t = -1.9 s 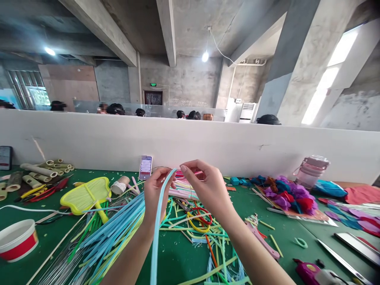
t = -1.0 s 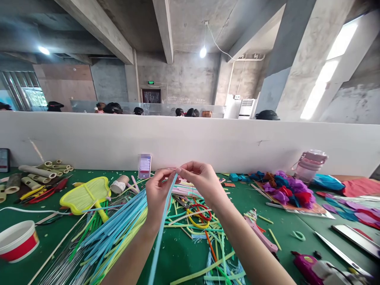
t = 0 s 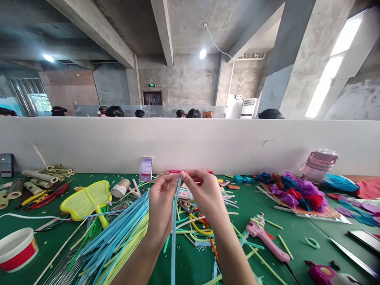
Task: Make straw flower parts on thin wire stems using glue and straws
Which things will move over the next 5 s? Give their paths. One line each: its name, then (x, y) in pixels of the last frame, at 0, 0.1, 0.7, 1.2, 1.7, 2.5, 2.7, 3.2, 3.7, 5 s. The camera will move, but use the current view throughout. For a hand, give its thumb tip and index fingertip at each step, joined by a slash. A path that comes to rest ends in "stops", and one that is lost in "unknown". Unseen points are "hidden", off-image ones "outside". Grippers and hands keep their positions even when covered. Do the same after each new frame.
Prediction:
light blue pipe cleaner: (174, 226) (175, 226) (176, 217) (167, 202) (172, 189) (195, 224) (204, 226) (173, 189) (165, 186) (162, 170)
thin wire stem with loops: hidden hidden (185, 220) (189, 227) (182, 231) (184, 245) (183, 245) (186, 250) (172, 233) hidden
left hand: (179, 174)/(177, 177) (179, 174)/(177, 180) (193, 202)/(188, 203) (165, 227)/(154, 232) (172, 198)/(168, 198) (177, 233)/(178, 236) (162, 244)/(173, 239) (138, 203)/(140, 210) (145, 187)/(143, 188) (180, 179)/(180, 179)
right hand: (181, 171)/(180, 177) (183, 171)/(181, 179) (194, 170)/(193, 179) (199, 169)/(197, 176) (193, 169)/(192, 180) (201, 167)/(198, 176) (201, 167)/(199, 176) (200, 170)/(196, 179) (184, 173)/(184, 183) (184, 173)/(183, 180)

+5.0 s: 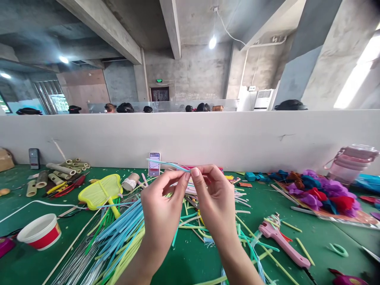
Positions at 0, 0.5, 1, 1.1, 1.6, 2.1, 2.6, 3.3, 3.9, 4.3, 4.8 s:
light blue pipe cleaner: (169, 165) (191, 149) (194, 150) (192, 148) (235, 133) (217, 225) (197, 238) (175, 207) (195, 174) (199, 177) (165, 198)
left hand: (188, 175)/(188, 174) (186, 179)/(190, 175) (195, 181)/(196, 179) (195, 181)/(196, 180) (196, 180)/(196, 182) (184, 172)/(184, 173) (178, 169)/(176, 171) (158, 160)/(159, 165) (171, 166)/(167, 161) (174, 164)/(169, 162) (168, 162)/(165, 162)
right hand: (192, 169)/(191, 176) (190, 172)/(190, 181) (196, 174)/(191, 170) (196, 174)/(189, 170) (198, 170)/(198, 175) (188, 177)/(187, 178) (186, 179)/(182, 182) (192, 217)/(195, 207) (197, 189)/(205, 177) (206, 170)/(207, 166) (182, 212)/(185, 220)

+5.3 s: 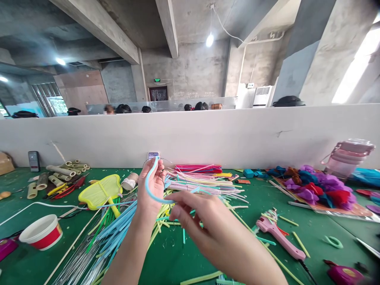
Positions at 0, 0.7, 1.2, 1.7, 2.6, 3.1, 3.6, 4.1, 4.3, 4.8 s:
light blue pipe cleaner: (154, 198) (157, 208) (166, 208) (191, 184) (188, 176) (239, 180) (243, 191) (250, 189) (245, 174) (248, 161)
thin wire stem with loops: (173, 169) (178, 176) (181, 176) (188, 194) (197, 193) (196, 201) (187, 213) (178, 222) (175, 229) (184, 197)
left hand: (159, 159)/(157, 159) (156, 161)/(156, 159) (161, 160)/(160, 161) (170, 166)/(167, 169) (183, 169)/(181, 170) (188, 174)/(186, 177) (186, 171)/(186, 177) (192, 179)/(192, 184) (192, 183)/(192, 193) (182, 173)/(189, 178)
right hand: (177, 207)/(165, 205) (201, 176)/(198, 189) (189, 177)/(193, 185) (213, 159)/(217, 167) (188, 183)/(189, 181) (192, 182)/(195, 183) (189, 180)/(181, 168) (193, 184)/(189, 180) (195, 185)/(191, 185) (199, 174)/(190, 176)

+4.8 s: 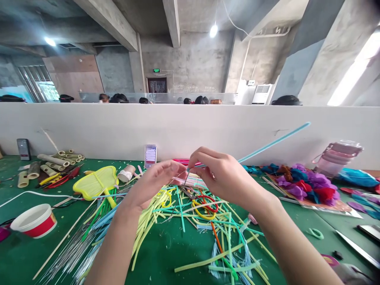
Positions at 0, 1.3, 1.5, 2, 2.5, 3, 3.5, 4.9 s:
light blue pipe cleaner: (249, 156) (233, 169) (238, 169) (223, 135) (169, 171) (172, 175) (167, 178) (231, 192)
thin wire stem with loops: (183, 190) (154, 187) (156, 187) (162, 202) (162, 215) (159, 217) (160, 213) (169, 195)
left hand: (182, 166)/(188, 172) (162, 170)/(162, 162) (165, 171)/(165, 165) (171, 177)/(170, 175) (169, 174)/(168, 174) (166, 175)/(161, 173) (170, 177)/(163, 161) (168, 168)/(170, 166)
right hand: (199, 168)/(190, 170) (168, 164)/(166, 168) (173, 166)/(170, 169) (179, 163)/(172, 173) (169, 171)/(173, 171) (168, 171)/(161, 166) (167, 178)/(157, 172) (175, 166)/(163, 164)

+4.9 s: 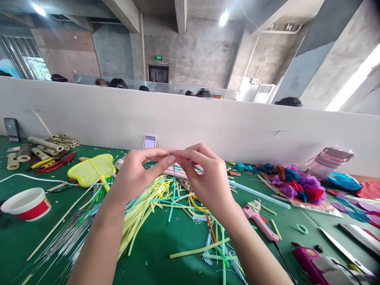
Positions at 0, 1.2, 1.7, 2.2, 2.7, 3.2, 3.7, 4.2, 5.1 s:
light blue pipe cleaner: (240, 187) (184, 169) (193, 142) (180, 162) (188, 165) (181, 164) (193, 158) (189, 180) (203, 210)
thin wire stem with loops: (175, 186) (169, 169) (170, 176) (172, 180) (172, 185) (171, 178) (174, 182) (180, 182) (177, 234)
left hand: (175, 158)/(175, 157) (155, 144)/(153, 150) (156, 141)/(154, 146) (155, 140)/(154, 145) (151, 140)/(152, 144) (153, 141)/(153, 145) (161, 145)/(161, 152) (168, 148)/(168, 155) (183, 161)/(179, 170)
right hand: (182, 157)/(169, 154) (199, 184)/(203, 178) (196, 174)/(191, 179) (192, 172)/(195, 169) (214, 168)/(205, 164) (191, 182)/(194, 190) (185, 180)/(189, 184) (192, 179)/(190, 182) (186, 182)/(182, 194)

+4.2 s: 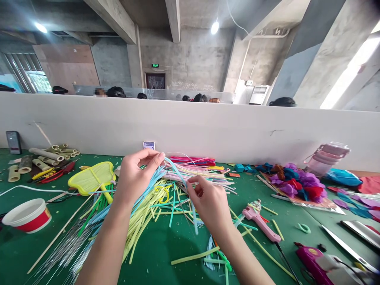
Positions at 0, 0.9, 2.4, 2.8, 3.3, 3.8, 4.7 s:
light blue pipe cleaner: (185, 184) (199, 212) (197, 192) (214, 172) (214, 168) (197, 178) (199, 184)
thin wire stem with loops: (176, 186) (175, 238) (183, 254) (201, 214) (170, 154) (139, 184) (143, 180)
left hand: (163, 154)/(163, 160) (178, 165)/(175, 174) (199, 190)/(195, 192) (190, 170)/(190, 172) (183, 168)/(182, 161) (195, 177)/(193, 190) (195, 180)/(186, 202)
right hand: (189, 183)/(187, 185) (182, 186)/(180, 198) (199, 188)/(194, 188) (219, 171)/(215, 173) (213, 163)/(211, 175) (200, 178)/(195, 183) (202, 188)/(199, 186)

